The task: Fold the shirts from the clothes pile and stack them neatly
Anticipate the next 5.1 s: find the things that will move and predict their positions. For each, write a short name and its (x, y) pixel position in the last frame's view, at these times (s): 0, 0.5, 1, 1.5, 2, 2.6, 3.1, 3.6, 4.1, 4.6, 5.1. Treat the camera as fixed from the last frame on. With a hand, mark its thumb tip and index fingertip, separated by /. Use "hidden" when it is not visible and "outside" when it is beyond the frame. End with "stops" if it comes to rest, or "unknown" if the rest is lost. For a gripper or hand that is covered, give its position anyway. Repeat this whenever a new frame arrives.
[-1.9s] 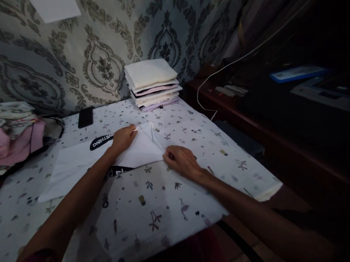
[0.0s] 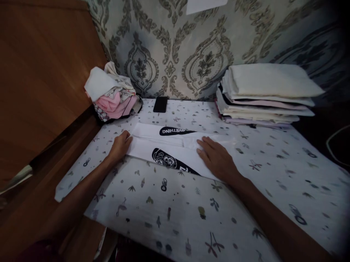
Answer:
white shirt with black graphic print: (176, 149) (177, 149) (173, 146) (177, 149) (176, 149) (175, 147) (173, 149) (171, 147) (172, 147) (177, 148) (187, 149)
left hand: (132, 137)/(130, 139) (124, 131)/(124, 133) (151, 158)/(148, 141) (131, 138)/(130, 139) (159, 141)/(158, 129) (156, 140)/(150, 125) (168, 130)/(163, 120) (202, 153)/(196, 137) (133, 124)/(132, 123) (139, 126)/(135, 127) (151, 116)/(148, 115)
right hand: (199, 150)/(196, 141) (201, 151)/(197, 142) (181, 157)/(177, 148) (214, 152)/(214, 143) (204, 150)/(204, 141) (190, 149)/(192, 139) (198, 141)/(199, 133) (228, 143)/(229, 135) (183, 139)/(175, 136) (128, 150)/(126, 148) (142, 148)/(141, 146)

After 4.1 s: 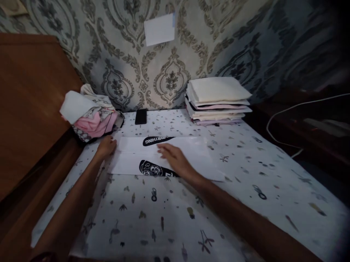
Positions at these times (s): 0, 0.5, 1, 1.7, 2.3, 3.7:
white shirt with black graphic print: (157, 156) (161, 156) (168, 155) (181, 157) (176, 155) (177, 156)
left hand: (116, 140)/(115, 139) (122, 142)/(118, 143) (132, 130)/(129, 130) (164, 140)/(163, 142) (161, 165)/(161, 153) (151, 148)/(150, 139)
right hand: (162, 148)/(155, 146) (113, 167)/(111, 166) (127, 164)/(125, 162) (162, 169)/(161, 164) (168, 151)/(166, 153) (155, 150)/(152, 143)

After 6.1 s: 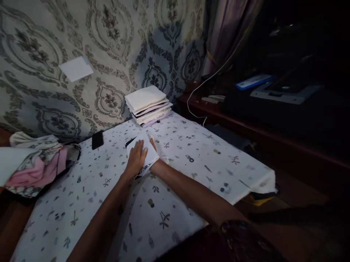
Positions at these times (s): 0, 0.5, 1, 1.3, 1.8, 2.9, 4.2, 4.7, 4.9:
white shirt with black graphic print: (144, 153) (147, 150) (148, 153) (147, 153) (145, 156) (145, 154) (147, 155) (131, 160) (133, 166)
left hand: (145, 149)/(144, 141) (151, 146)/(148, 139) (150, 147)/(150, 141) (143, 166)/(141, 160) (138, 180)/(141, 176) (131, 141)/(131, 143) (139, 163)/(135, 168) (113, 156)/(108, 157) (111, 163)/(109, 159)

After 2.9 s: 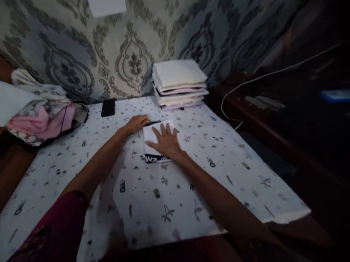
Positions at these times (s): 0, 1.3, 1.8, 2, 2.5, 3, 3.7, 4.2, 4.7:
white shirt with black graphic print: (160, 140) (166, 144) (147, 146) (145, 155) (141, 151) (143, 154) (146, 152) (187, 50) (181, 61)
left hand: (148, 122)/(147, 124) (155, 150)/(148, 154) (127, 133)/(121, 132) (122, 140)/(120, 134) (141, 148)/(129, 137) (124, 146)/(119, 141) (133, 152)/(133, 145) (166, 61)/(164, 52) (168, 67)/(163, 65)
right hand: (145, 142)/(153, 128) (162, 126)/(161, 122) (167, 137)/(171, 138) (167, 140)/(166, 135) (141, 138)/(147, 128) (159, 136)/(164, 133) (164, 141)/(165, 134) (202, 55)/(195, 54) (196, 65)/(189, 63)

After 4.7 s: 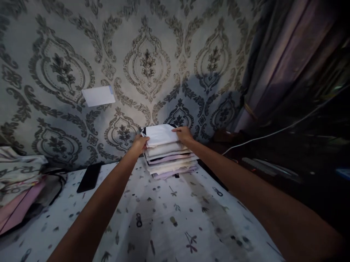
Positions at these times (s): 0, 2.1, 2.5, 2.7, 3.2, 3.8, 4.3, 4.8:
right hand: (178, 133)/(172, 130) outside/(97, 212) outside outside (132, 200)/(134, 189) outside outside unknown

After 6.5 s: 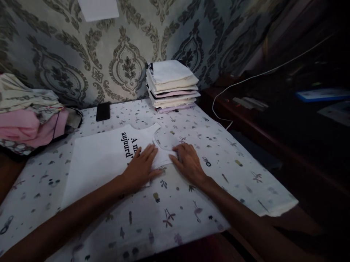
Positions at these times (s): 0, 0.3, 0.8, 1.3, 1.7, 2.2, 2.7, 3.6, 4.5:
white tank top with black lettering: (116, 162) (116, 162) (123, 161) (122, 162) (94, 170) (97, 169) (106, 168) (94, 168) (98, 166)
left hand: (161, 169)/(158, 149) (148, 192)/(150, 187) (154, 126)/(159, 124) (144, 121)/(147, 120) (95, 133)/(91, 132) (90, 145)/(90, 142) (117, 142)/(120, 134) (115, 172)/(122, 159) (115, 169)/(118, 155)
right hand: (172, 154)/(172, 151) (173, 155)/(175, 155) (172, 153)/(172, 149) (163, 152)/(169, 156) (86, 179)/(90, 178) (90, 177)/(93, 178) (120, 138)/(117, 131) (130, 191)/(128, 189) (115, 212)/(103, 183)

